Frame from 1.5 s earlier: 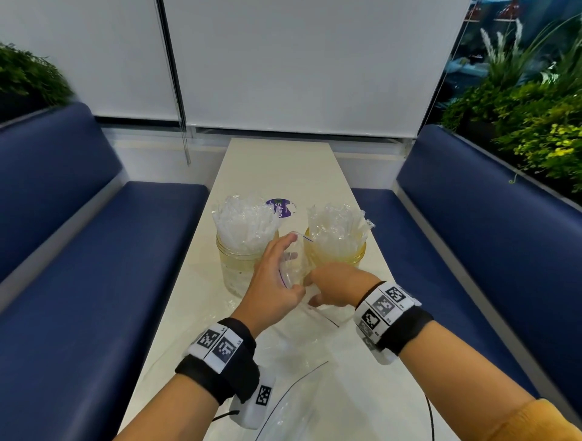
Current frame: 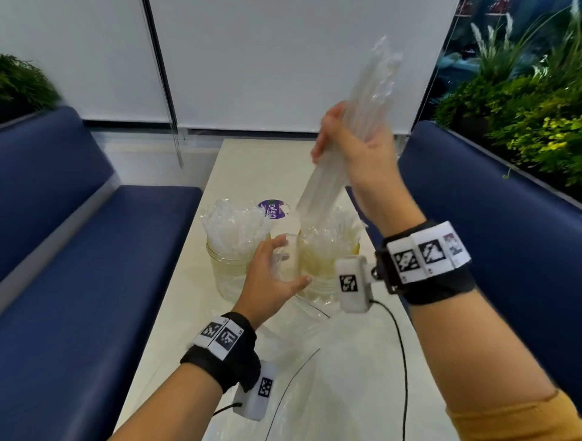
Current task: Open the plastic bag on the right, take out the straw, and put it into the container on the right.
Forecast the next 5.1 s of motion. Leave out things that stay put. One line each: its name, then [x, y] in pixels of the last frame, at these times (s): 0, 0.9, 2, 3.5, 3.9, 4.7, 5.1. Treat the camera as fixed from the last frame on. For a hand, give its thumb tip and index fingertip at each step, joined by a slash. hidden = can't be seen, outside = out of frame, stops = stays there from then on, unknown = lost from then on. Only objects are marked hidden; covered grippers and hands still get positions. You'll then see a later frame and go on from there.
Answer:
clear zip plastic bag: [296, 291] [292, 292] [299, 290] [300, 306] [300, 318] [313, 323] [313, 323]
bundle of clear wrapped straws: [350, 132] [343, 205] hidden hidden hidden hidden hidden
bundle of clear wrapped straws: hidden hidden hidden hidden [336, 252] [331, 138] [339, 135]
left hand: [311, 279]/[288, 240] [303, 275]/[281, 237] [304, 273]/[291, 233] [303, 303]/[309, 247] [303, 268]/[296, 253] [362, 144]/[344, 138] [354, 134]/[347, 131]
right hand: [327, 120]/[327, 124] [323, 192]/[331, 193] [319, 196]/[321, 184] [319, 315]/[310, 303] [395, 268]/[368, 249] [313, 185]/[323, 155] [333, 200]/[345, 172]

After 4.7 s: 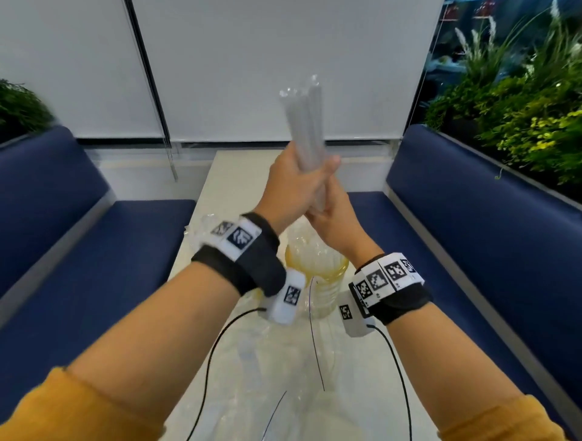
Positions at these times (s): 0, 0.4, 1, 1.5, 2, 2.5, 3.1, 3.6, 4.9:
clear zip plastic bag: [291, 341] [291, 341] [291, 341] [291, 341] [291, 341] [291, 341] [291, 341] [291, 341] [264, 362]
bundle of clear wrapped straws: [309, 150] [319, 147] [312, 180] [313, 161] [316, 190] [330, 193] [315, 229] [310, 242] hidden
left hand: [339, 156]/[322, 149] [333, 145]/[327, 142] [323, 170]/[318, 170] [327, 152]/[325, 154] [334, 191]/[328, 187] [351, 206]/[345, 177] [345, 257]/[321, 226] [336, 262]/[312, 222] [220, 319]/[207, 308]
right hand: [294, 198]/[304, 167] [317, 211]/[329, 182] [327, 247]/[325, 245] [319, 246]/[319, 241] [319, 244]/[339, 224] [304, 169]/[322, 137] [320, 203]/[314, 197] [312, 219]/[300, 210] [301, 311]/[293, 333]

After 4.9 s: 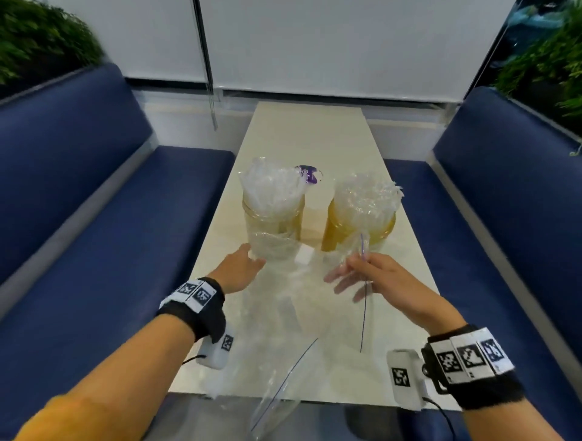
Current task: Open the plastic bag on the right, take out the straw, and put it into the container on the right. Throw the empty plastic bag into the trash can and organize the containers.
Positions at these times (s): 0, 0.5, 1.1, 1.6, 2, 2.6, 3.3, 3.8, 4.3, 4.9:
clear zip plastic bag: [309, 296] [277, 308] [266, 351] [250, 279] [241, 282] [258, 260] [244, 253] [200, 255] hidden hidden
clear zip plastic bag: [268, 359] [268, 359] [263, 391] [255, 299] [248, 303] [262, 270] [253, 253] [230, 253] hidden hidden
left hand: [265, 257]/[252, 246] [218, 239]/[220, 236] [229, 325]/[208, 285] [199, 257]/[207, 249] [191, 274]/[188, 242] [222, 275]/[209, 233] [235, 257]/[243, 238] [194, 270]/[181, 234] unknown
right hand: [351, 255]/[339, 275] [337, 285]/[337, 318] [315, 366]/[323, 331] [307, 297]/[301, 286] [306, 280]/[305, 263] [307, 275]/[315, 266] [274, 256]/[285, 220] [221, 259]/[239, 226] unknown

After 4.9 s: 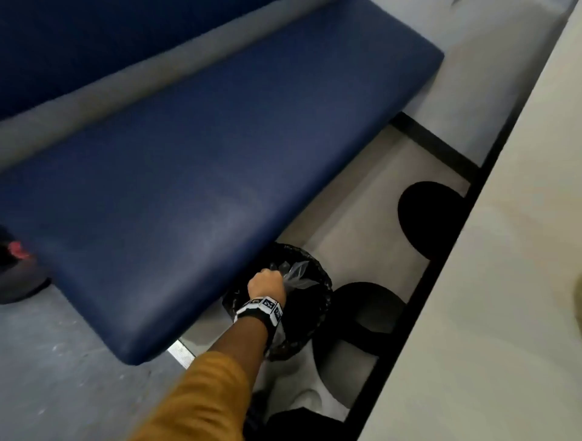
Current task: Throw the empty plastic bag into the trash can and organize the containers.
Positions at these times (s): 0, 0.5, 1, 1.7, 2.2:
clear jar of wrapped straws: [577, 305] [577, 305] [577, 305] outside outside

